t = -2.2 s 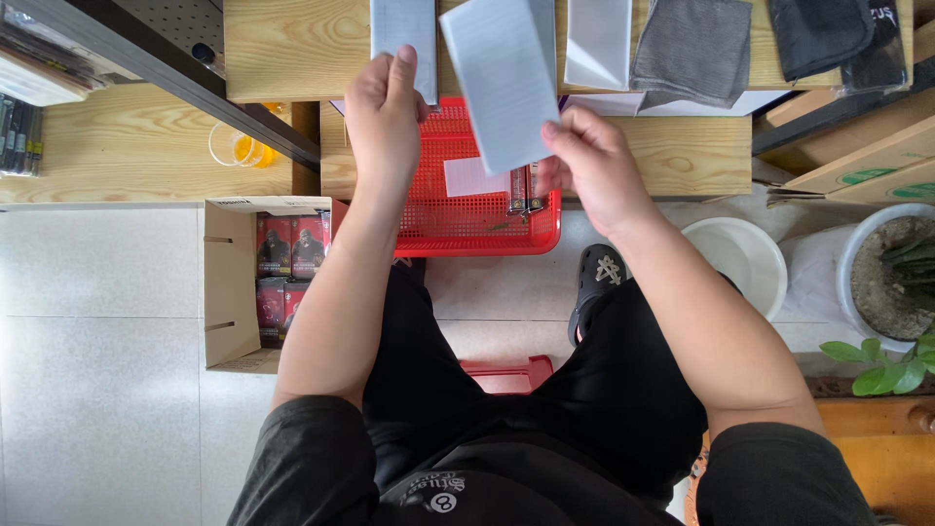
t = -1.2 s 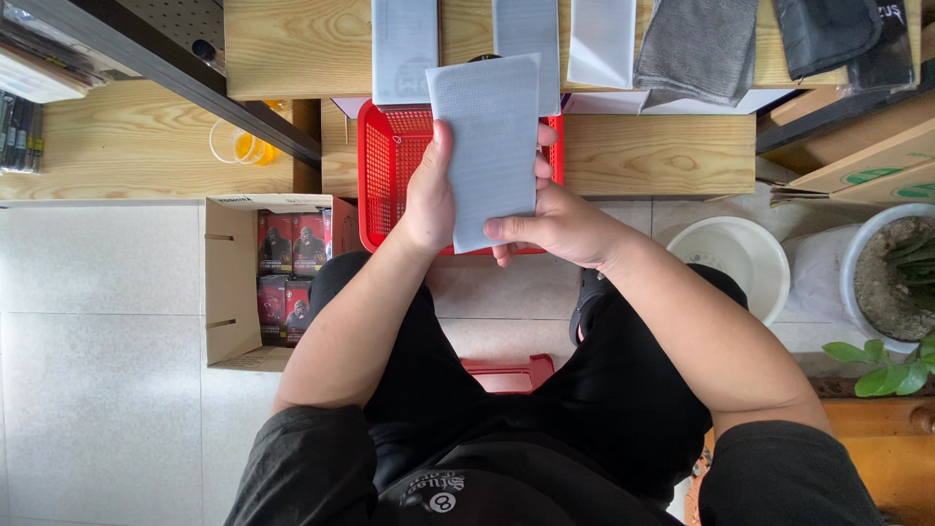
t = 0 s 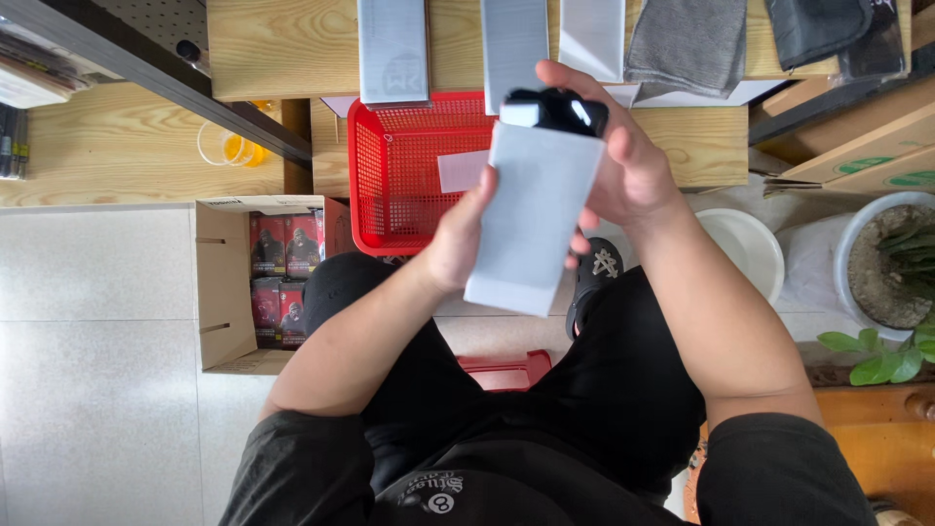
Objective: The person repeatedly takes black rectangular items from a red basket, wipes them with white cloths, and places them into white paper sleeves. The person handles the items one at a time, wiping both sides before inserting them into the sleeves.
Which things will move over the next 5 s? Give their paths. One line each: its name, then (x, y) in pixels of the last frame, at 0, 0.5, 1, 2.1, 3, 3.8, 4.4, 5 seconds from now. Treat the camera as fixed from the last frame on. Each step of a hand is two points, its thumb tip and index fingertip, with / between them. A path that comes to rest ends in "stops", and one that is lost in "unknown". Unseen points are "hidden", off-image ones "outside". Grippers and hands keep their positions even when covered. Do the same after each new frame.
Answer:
white paper sleeve: (532, 219) (564, 260) (542, 275) (455, 120) (361, 88) (405, 91) (405, 87) (452, 111)
black glass screen protector: (554, 114) (619, 123) (589, 149) (502, 190) (427, 142) (458, 161) (460, 158) (493, 183)
left hand: (488, 170)/(589, 178) (544, 213)/(620, 234) (519, 183)/(614, 196) (452, 140)/(539, 145) (361, 98)/(463, 98) (407, 110)/(494, 106) (401, 105)/(477, 91) (452, 128)/(528, 157)
right hand: (621, 136)/(540, 72) (728, 28)/(633, 22) (690, 33)/(606, 46) (553, 162)/(522, 77) (478, 311)/(417, 255) (473, 272)/(426, 199) (474, 279)/(421, 218) (551, 170)/(523, 77)

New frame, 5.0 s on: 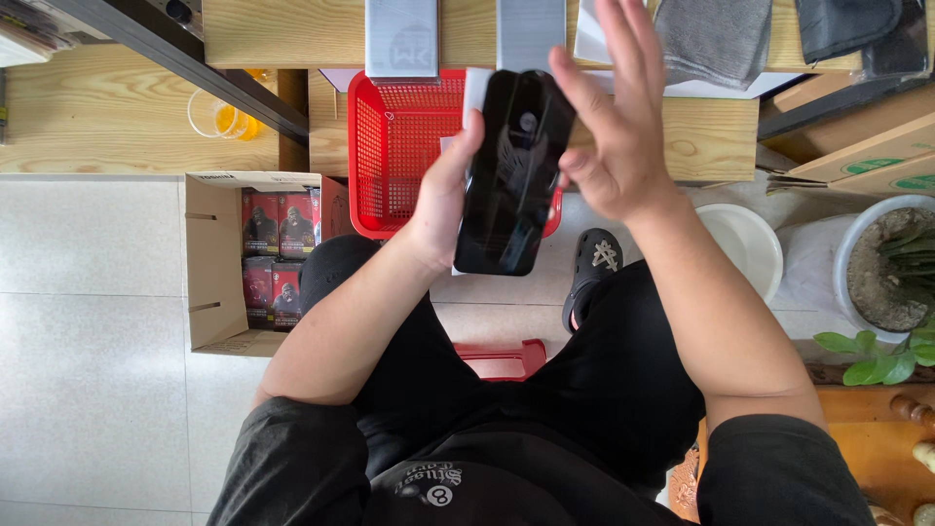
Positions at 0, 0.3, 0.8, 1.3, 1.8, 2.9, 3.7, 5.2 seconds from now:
white paper sleeve: (475, 92) (414, 61) (477, 93) (509, 112) (411, 52) (459, 88) (428, 184) (436, 197)
black glass screen protector: (514, 172) (470, 133) (507, 166) (527, 186) (468, 124) (511, 158) (464, 122) (404, 99)
left hand: (474, 111)/(552, 145) (402, 78)/(517, 98) (473, 113)/(541, 121) (492, 122)/(578, 163) (403, 75)/(510, 87) (457, 109)/(549, 124) (402, 71)/(488, 59) (314, 55)/(414, 20)
right hand: (578, 161)/(554, 58) (478, 311)/(421, 249) (519, 230)/(467, 153) (563, 164)/(540, 64) (471, 300)/(418, 232) (576, 140)/(567, 43) (542, 192)/(507, 96) (514, 250)/(472, 171)

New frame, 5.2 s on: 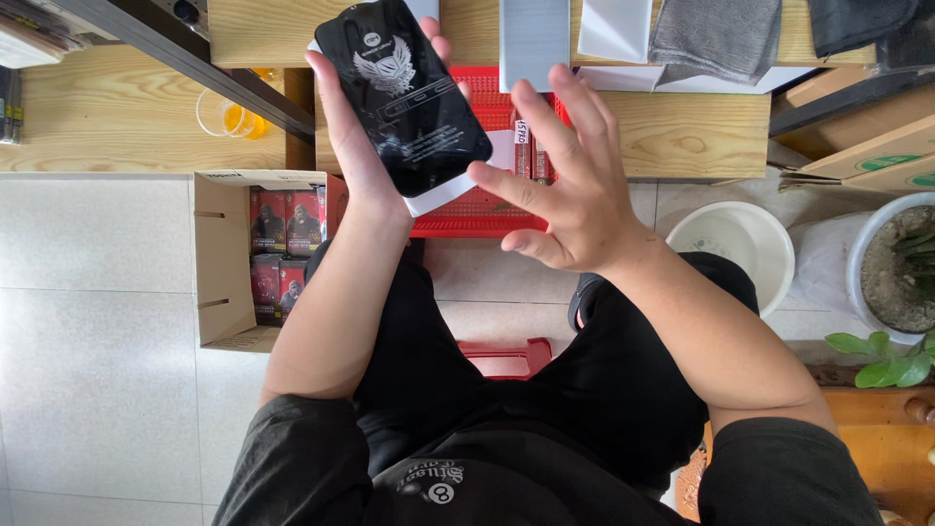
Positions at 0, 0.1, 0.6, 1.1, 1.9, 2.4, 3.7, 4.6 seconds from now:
white paper sleeve: (435, 196) (435, 192) (440, 184) (430, 184) (486, 156) (526, 150) (485, 138) (495, 131)
black glass screen protector: (403, 98) (397, 97) (401, 99) (413, 104) (519, 144) (542, 166) (636, 120) (650, 110)
left hand: (312, 55)/(413, 19) (304, 53)/(408, 18) (311, 58)/(407, 24) (326, 62)/(429, 48) (495, 120)/(510, 56) (571, 211)/(559, 97) (458, 94)/(502, 97) (492, 117)/(496, 112)
right hand: (512, 250)/(470, 170) (520, 242)/(480, 159) (521, 242)/(487, 147) (505, 263)/(466, 175) (549, 223)/(496, 155) (607, 151)/(559, 70) (730, 67)/(630, 16) (754, 39)/(620, 26)

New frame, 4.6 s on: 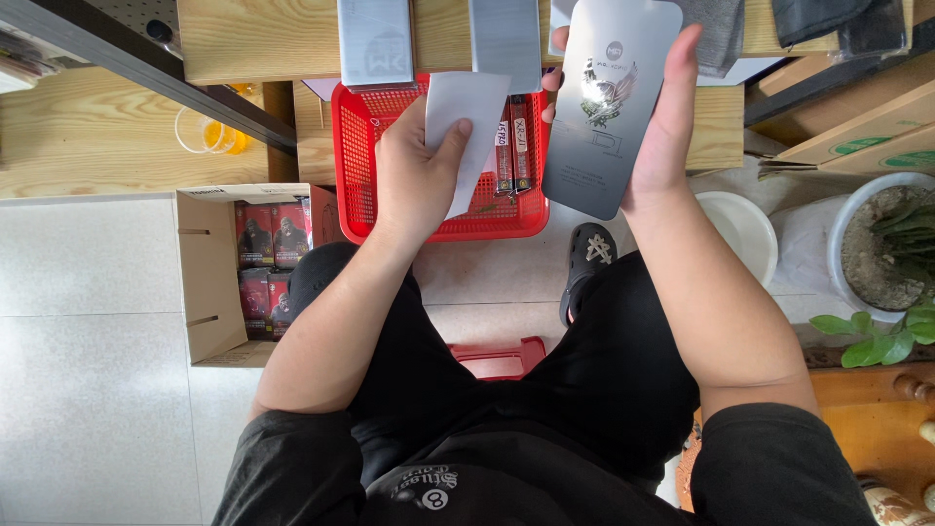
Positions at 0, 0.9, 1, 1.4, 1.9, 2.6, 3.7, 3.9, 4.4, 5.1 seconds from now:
white paper sleeve: (465, 134) (474, 139) (474, 143) (471, 147) (485, 144) (491, 141) (496, 162) (491, 181) (472, 163) (480, 118)
black glass screen protector: (609, 107) (622, 102) (622, 106) (621, 105) (613, 109) (614, 70) (505, 103) hidden hidden hidden
left hand: (461, 121)/(465, 116) (469, 130)/(475, 117) (471, 131)/(476, 116) (470, 124)/(477, 121) (486, 131)/(482, 139) (472, 143)/(486, 126) (499, 135)/(467, 162) (495, 131)/(496, 137) (451, 101)/(458, 119) (448, 104)/(460, 141)
right hand: (699, 34)/(576, 27) (713, 41)/(594, 29) (714, 40)/(594, 28) (717, 29)/(592, 24) (696, 54)/(606, 17) (733, 23)/(684, 6) (507, 140)/(517, 66) (502, 147)/(498, 101) (476, 191)/(469, 166) (480, 182)/(456, 159)

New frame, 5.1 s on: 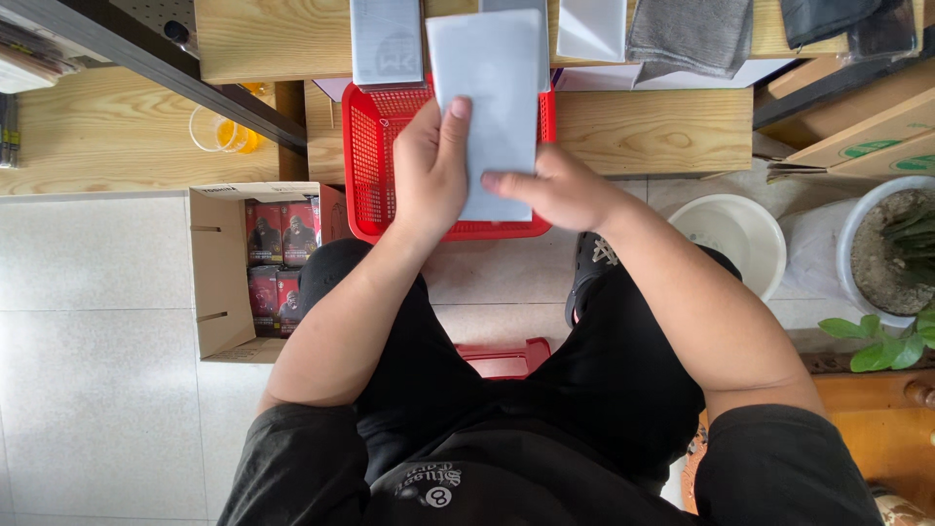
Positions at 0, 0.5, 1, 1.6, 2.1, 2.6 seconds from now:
white paper sleeve: (488, 117) (533, 153) (511, 181) (438, 126) (411, 33) (394, 33)
left hand: (457, 103)/(468, 139) (515, 144)/(500, 171) (507, 132)/(513, 136) (335, 49)/(373, 83) (391, 23)/outside (377, 33)/(365, 18)
right hand: (487, 179)/(464, 158) (570, 72)/(587, 115) (559, 76)/(547, 106) (459, 194)/(446, 198) (499, 113)/(495, 147) (532, 74)/(560, 93)

